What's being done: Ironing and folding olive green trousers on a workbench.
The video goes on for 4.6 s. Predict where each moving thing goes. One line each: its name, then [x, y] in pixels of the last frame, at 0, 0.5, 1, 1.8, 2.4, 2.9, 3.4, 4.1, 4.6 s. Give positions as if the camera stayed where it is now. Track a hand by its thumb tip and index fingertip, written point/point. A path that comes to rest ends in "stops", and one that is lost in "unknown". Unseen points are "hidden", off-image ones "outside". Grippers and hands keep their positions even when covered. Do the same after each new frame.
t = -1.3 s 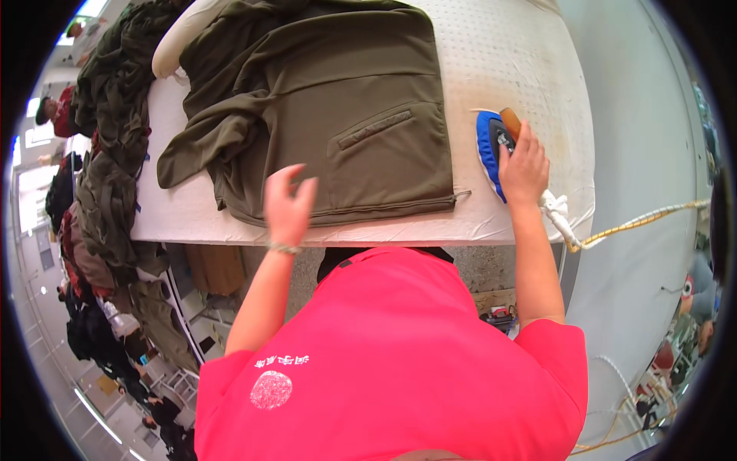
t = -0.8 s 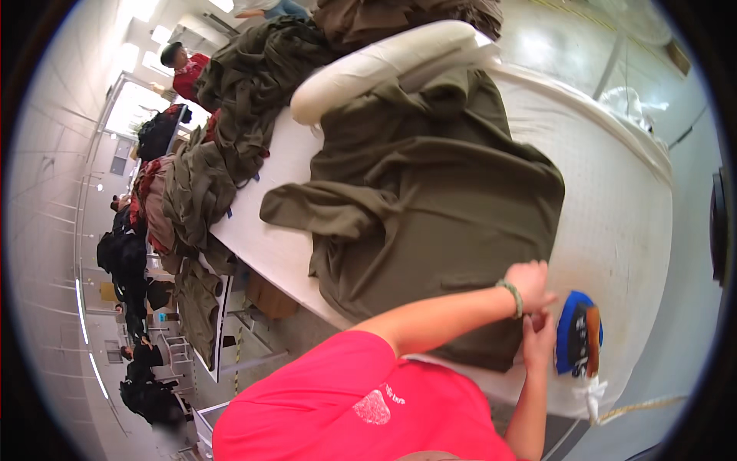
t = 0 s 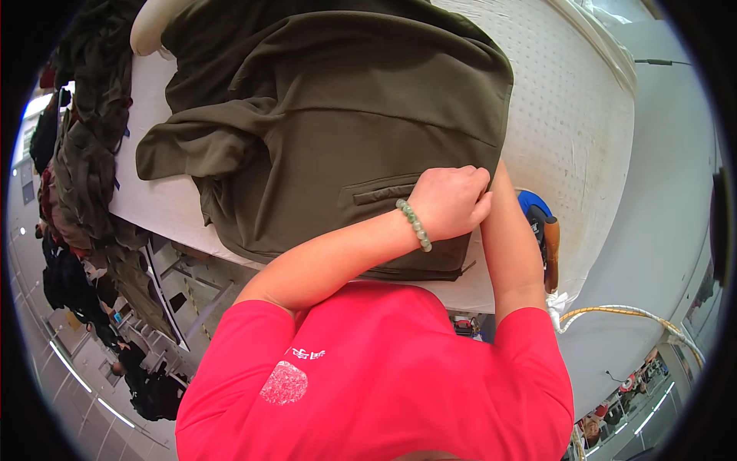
olive green jacket: [340, 133] [345, 126] [336, 107] [320, 112] [336, 95] [332, 104] [340, 116] [334, 124] [329, 123]
left hand: [482, 194]/[472, 189] [475, 153]/[454, 127] [479, 143]/[463, 130] [490, 129]/[467, 127] [428, 143]/[431, 109] [434, 176]/[429, 132] [442, 166]/[437, 118] [301, 119]/[302, 101] [300, 108]/[301, 110]
right hand: [493, 116]/[481, 103] [474, 86]/[453, 79] [468, 83]/[443, 85] [436, 140]/[422, 130] [444, 142]/[425, 129] [497, 167]/[474, 162] [486, 127]/[487, 118] [447, 138]/[455, 115] [408, 116]/[412, 118]

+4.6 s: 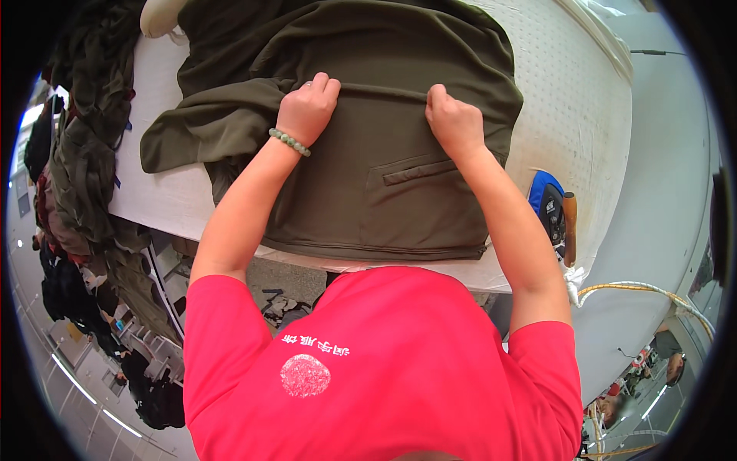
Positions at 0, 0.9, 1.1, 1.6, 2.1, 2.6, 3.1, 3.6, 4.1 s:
olive green jacket: [351, 109] [365, 114] [361, 114] [370, 110] [348, 113] [349, 116] [363, 119] [364, 121] [368, 127]
left hand: [325, 93]/[326, 94] [409, 120]/[424, 106] [467, 147]/[481, 127] [396, 81]/[400, 50] [303, 20]/outside [375, 105]/[384, 71] [491, 167]/[498, 126] [484, 164]/[495, 125] [469, 230]/[485, 199]
right hand: [431, 102]/[436, 104] [501, 121]/[509, 117] [513, 120]/[523, 110] [430, 95]/[450, 62] [352, 156]/[349, 110] [333, 143]/[339, 92] [533, 178]/[561, 154] [555, 217]/[561, 220] [563, 209]/[569, 215]

